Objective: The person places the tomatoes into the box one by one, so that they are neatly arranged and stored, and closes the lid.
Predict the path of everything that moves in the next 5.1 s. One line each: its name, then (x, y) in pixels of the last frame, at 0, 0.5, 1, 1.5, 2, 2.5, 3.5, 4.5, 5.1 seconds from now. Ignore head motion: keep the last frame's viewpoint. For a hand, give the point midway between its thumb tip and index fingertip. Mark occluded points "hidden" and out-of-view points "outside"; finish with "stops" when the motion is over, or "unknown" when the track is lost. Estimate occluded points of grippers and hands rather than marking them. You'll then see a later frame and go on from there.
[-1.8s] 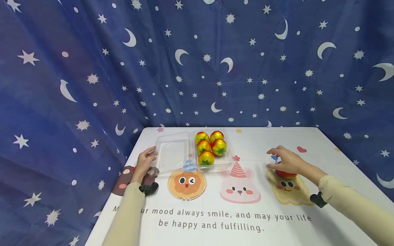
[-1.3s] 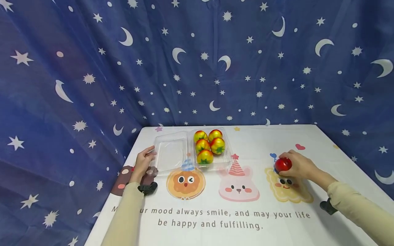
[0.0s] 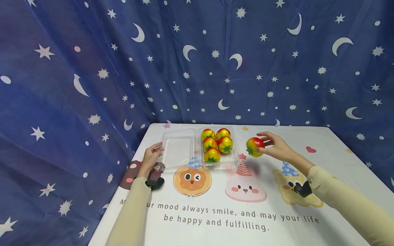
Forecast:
red and yellow tomato: (255, 147) (234, 147) (229, 153) stops
clear plastic clamshell box lid: (178, 149) (178, 149) (178, 149) (178, 149) (178, 149) (178, 149) (178, 142) (183, 135) (188, 133)
left hand: (161, 147) (161, 147) (161, 147) (161, 148) (161, 147) (163, 145) (159, 133) (163, 123) (174, 122)
right hand: (256, 143) (235, 144) (231, 150) (231, 152) (233, 150) (234, 152) (238, 152) stops

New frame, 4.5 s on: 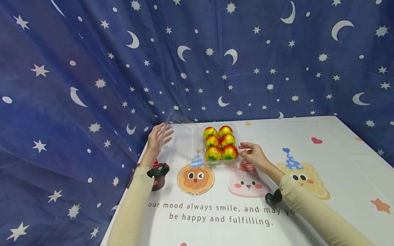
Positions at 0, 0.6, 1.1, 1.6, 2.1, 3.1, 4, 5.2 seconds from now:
clear plastic clamshell box lid: (183, 135) (186, 133) (192, 131) (200, 130) (205, 130) (208, 130) (210, 130) (215, 133)
left hand: (162, 124) (172, 123) (181, 123) (193, 126) (199, 129) (205, 130) (210, 132) (216, 137)

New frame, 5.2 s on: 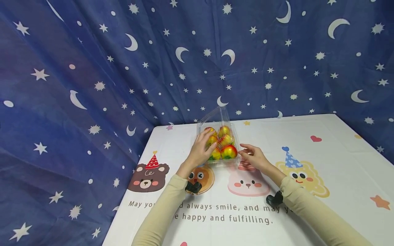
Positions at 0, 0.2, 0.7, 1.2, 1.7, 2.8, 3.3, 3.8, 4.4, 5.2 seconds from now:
clear plastic clamshell box lid: (214, 133) (215, 133) (217, 135) (218, 136) (218, 136) (219, 138) stops
left hand: (215, 137) (216, 138) (219, 141) (222, 143) (223, 144) (224, 146) (224, 145) (222, 139) (223, 139) (225, 143)

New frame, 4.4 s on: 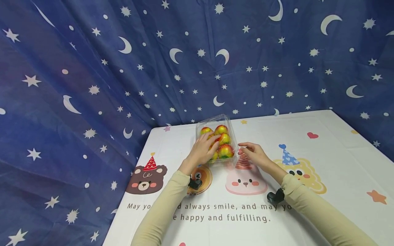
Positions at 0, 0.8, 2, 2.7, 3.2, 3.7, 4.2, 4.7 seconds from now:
left hand: (219, 139) (221, 142) (222, 144) (222, 145) stops
right hand: (240, 147) (240, 148) (237, 150) (237, 139) (231, 128) (229, 124) stops

